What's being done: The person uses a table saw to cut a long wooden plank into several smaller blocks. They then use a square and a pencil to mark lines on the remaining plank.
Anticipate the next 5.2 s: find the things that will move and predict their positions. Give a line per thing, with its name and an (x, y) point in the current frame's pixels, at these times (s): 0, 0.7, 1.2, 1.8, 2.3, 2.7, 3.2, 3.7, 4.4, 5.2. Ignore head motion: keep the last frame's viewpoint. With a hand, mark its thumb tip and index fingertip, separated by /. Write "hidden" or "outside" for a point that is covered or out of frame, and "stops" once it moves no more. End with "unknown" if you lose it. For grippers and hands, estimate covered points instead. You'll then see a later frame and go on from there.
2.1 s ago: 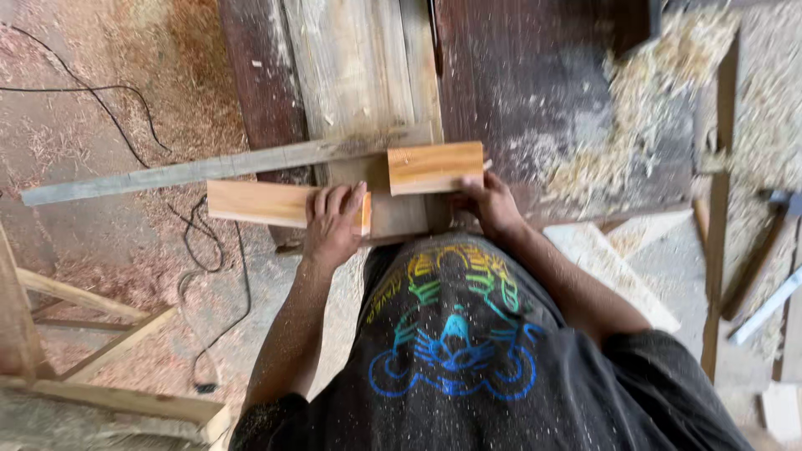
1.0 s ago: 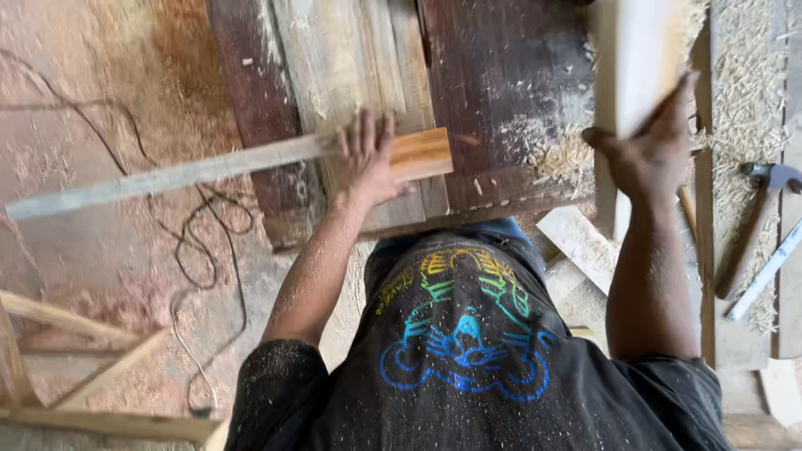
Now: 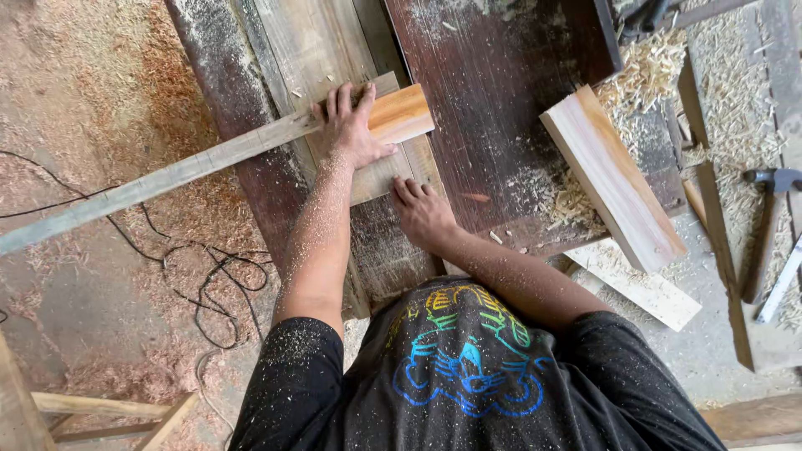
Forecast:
short orange-striped wooden block: (392, 118) (382, 85) (372, 53) (419, 221) (420, 229) (422, 227) (481, 154) (448, 145) (445, 158) (443, 150)
wooden saw sled with long fence strip: (333, 108) (326, 75) (315, 45) (366, 209) (372, 213) stops
thin orange wood offcut: hidden hidden (417, 43) (417, 43) (443, 65) (791, 120) hidden hidden hidden hidden
left hand: (393, 159)/(368, 85) (392, 129)/(363, 54) (384, 100)/(353, 21) (427, 253)/(404, 185) (427, 260)/(404, 199) (446, 256)/(397, 227) (437, 220)/(423, 200) (412, 216)/(385, 193) (439, 223)/(404, 143) (441, 211)/(410, 139)
right hand: (395, 227)/(394, 181) (385, 220)/(390, 155) (376, 202)/(381, 126) (487, 82)/(485, 77) (448, 79)/(452, 21) (751, 141)/(799, 93) (503, 154)/(500, 127) (471, 125)/(462, 121) (461, 146)/(482, 119) (481, 142)/(478, 134)

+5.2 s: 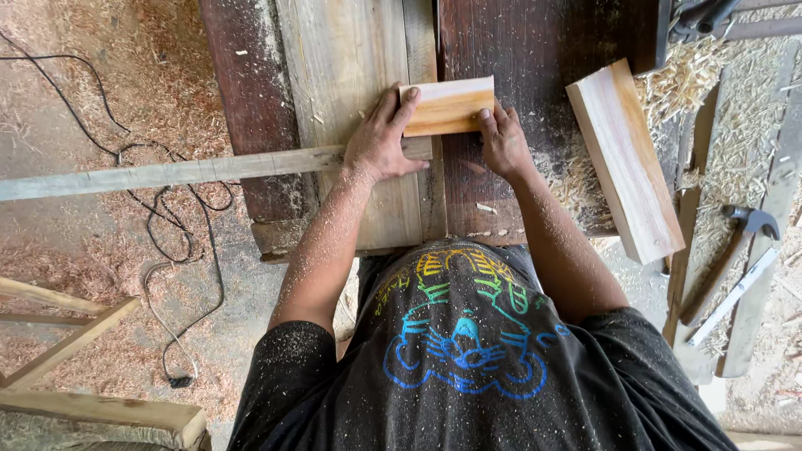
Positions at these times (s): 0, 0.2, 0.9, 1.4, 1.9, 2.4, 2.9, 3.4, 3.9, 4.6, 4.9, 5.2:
short orange-striped wooden block: (446, 106) (446, 92) (443, 59) (442, 35) (440, 10) outside (491, 31) (516, 153) (519, 161) stops
wooden saw sled with long fence strip: (361, 154) (358, 142) (354, 111) (352, 91) (348, 69) (345, 41) (347, 65) (357, 155) stops
small wooden block: hidden hidden hidden hidden hidden hidden (414, 3) (423, 109) (390, 130) (369, 136) (384, 164) (373, 184)
left hand: (427, 172)/(414, 84) (427, 161)/(415, 68) (426, 132)/(413, 28) (424, 114)/(413, 6) (426, 93)/outside (425, 63)/outside (423, 84)/outside (431, 151)/(403, 59) (425, 154)/(350, 133) (368, 162)/(326, 143) (387, 195)/(344, 144) (392, 214)/(337, 184)
right hand: (487, 108)/(485, 99) (486, 93)/(481, 86) (486, 58)/(487, 53) (486, 33)/(486, 30) (484, 5)/(486, 3) outside (515, 26)/(519, 21) (532, 160)/(540, 146) (425, 159)/(419, 121) (426, 122)/(395, 102) (410, 160)/(399, 134) (451, 176)/(448, 159)

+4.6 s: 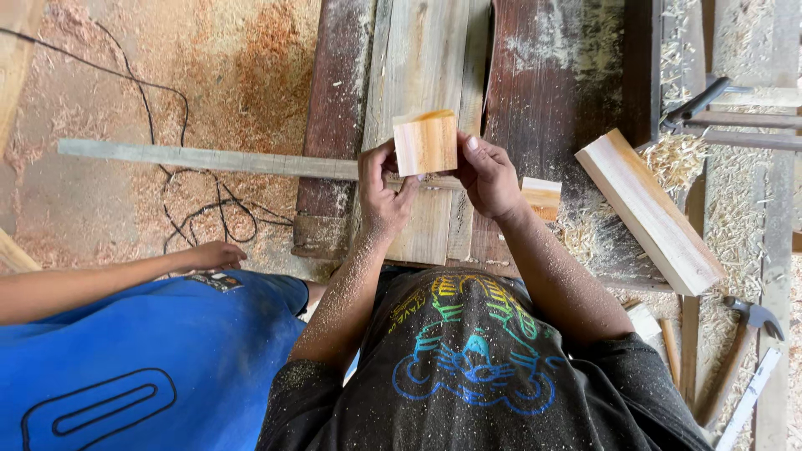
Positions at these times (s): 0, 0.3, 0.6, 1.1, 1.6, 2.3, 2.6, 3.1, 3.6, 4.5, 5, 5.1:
long thick wooden plank: (649, 212) (649, 212) (649, 212) (649, 212) (649, 212) (662, 215) (660, 210) (620, 198) (574, 181) (539, 161) stops
short orange-striped wooden block: (540, 199) (540, 199) (540, 199) (536, 200) (536, 214) (537, 228) (537, 228) (555, 257) (568, 259) stops
small wooden block: (426, 143) (427, 180) (407, 210) (411, 212) (417, 203) (417, 203) hidden hidden hidden hidden hidden hidden
left hand: (418, 169)/(392, 141) (421, 213)/(399, 157) (416, 245)/(374, 208) (431, 235)/(389, 226) (445, 286)/(409, 264) (459, 332)/(449, 312) (504, 275)/(490, 246) (530, 289)/(516, 218) (403, 206)/(398, 194) (455, 218)/(458, 134) (453, 217)/(458, 142) (453, 217)/(457, 142)
right hand: (471, 144)/(448, 131) (448, 184)/(441, 168) (476, 213)/(475, 203) (539, 220)/(562, 181) (527, 239)/(549, 219) (625, 242)/(660, 223) (610, 225)/(679, 178) (588, 226)/(614, 175) (551, 210)/(574, 157) (527, 203)/(533, 150) (531, 204)/(539, 145) (544, 211)/(560, 148)

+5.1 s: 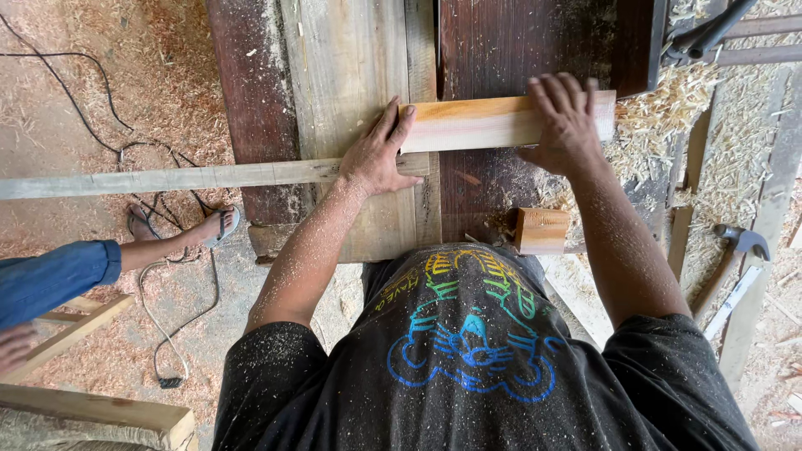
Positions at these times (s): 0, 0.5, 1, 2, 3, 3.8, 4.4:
long thick wooden plank: (506, 121) (504, 124) (506, 100) (505, 59) (507, 6) (537, 127) (530, 127)
wooden saw sled with long fence strip: (361, 168) (358, 170) (359, 150) (355, 113) (353, 68) (358, 169) (360, 166)
small wooden block: hidden hidden hidden hidden hidden (420, 128) (305, 196)
left hand: (421, 186)/(410, 103) (414, 189)/(409, 106) (421, 169)/(411, 80) (416, 135)/(408, 40) (418, 91)/outside (418, 188)/(405, 102) (335, 214)/(283, 205)
right hand: (521, 161)/(536, 83) (523, 165)/(547, 85) (511, 142)/(529, 66) (512, 104)/(521, 26) (514, 57)/outside (523, 159)/(532, 96) (540, 160)/(559, 96)

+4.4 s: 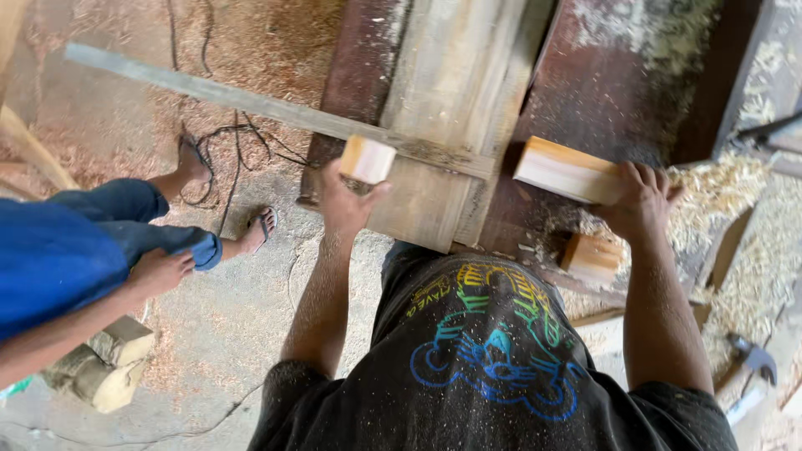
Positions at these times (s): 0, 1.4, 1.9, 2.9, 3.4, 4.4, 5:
long thick wooden plank: (586, 177) (547, 159) (556, 123) (570, 83) (580, 53) (585, 176) (525, 148)
wooden saw sled with long fence strip: (426, 152) (423, 159) (433, 124) (445, 85) (455, 57) (427, 152) (427, 152)
small wooden block: hidden hidden hidden hidden (528, 35) (445, 129) (326, 168)
left hand: (387, 185)/(343, 161) (469, 195)/(496, 117) (481, 163)/(509, 82) (492, 125)/(522, 37) (503, 100)/(536, 6) (437, 164)/(428, 104) (447, 181)/(438, 117)
right hand: (584, 211)/(620, 160) (560, 198)/(597, 139) (579, 166)/(614, 109) (594, 126)/(625, 69) (598, 93)/(636, 29) (586, 210)/(621, 164) (540, 177)/(567, 128)

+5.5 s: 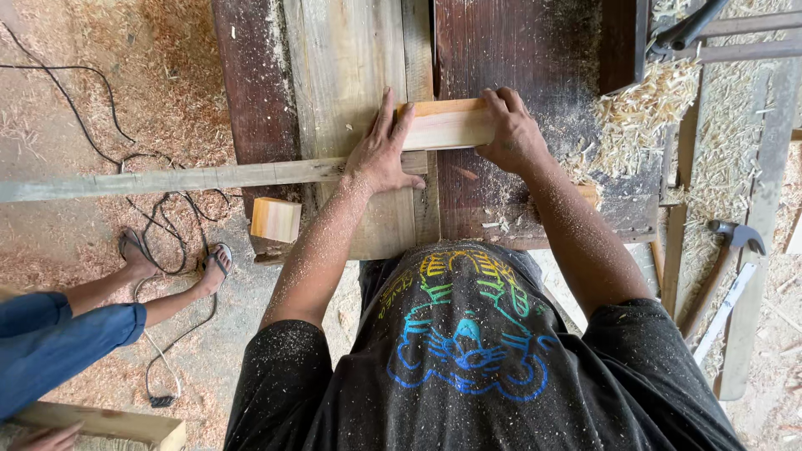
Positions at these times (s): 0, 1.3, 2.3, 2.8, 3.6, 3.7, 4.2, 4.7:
long thick wooden plank: (451, 124) (453, 65) (449, 15) (504, 54) (497, 115) (476, 112) (435, 123) (434, 127)
wooden saw sled with long fence strip: (358, 167) (354, 111) (350, 65) (350, 92) (357, 165) stops
small wooden block: hidden hidden hidden (412, 39) (364, 236) (362, 244) stops
left hand: (424, 193)/(408, 98) (421, 134)/(413, 36) (417, 85)/outside (420, 119)/(406, 12) (366, 250)/(345, 180) (371, 220)/(336, 159) (427, 196)/(404, 90) (427, 186)/(420, 99)
right hand: (483, 154)/(489, 90) (504, 59)/(505, 50) (503, 5)/(502, 2) (539, 56)/(540, 47) (534, 125)/(534, 110) (511, 121)/(509, 111) (462, 126)/(463, 112) (472, 134)/(470, 131)

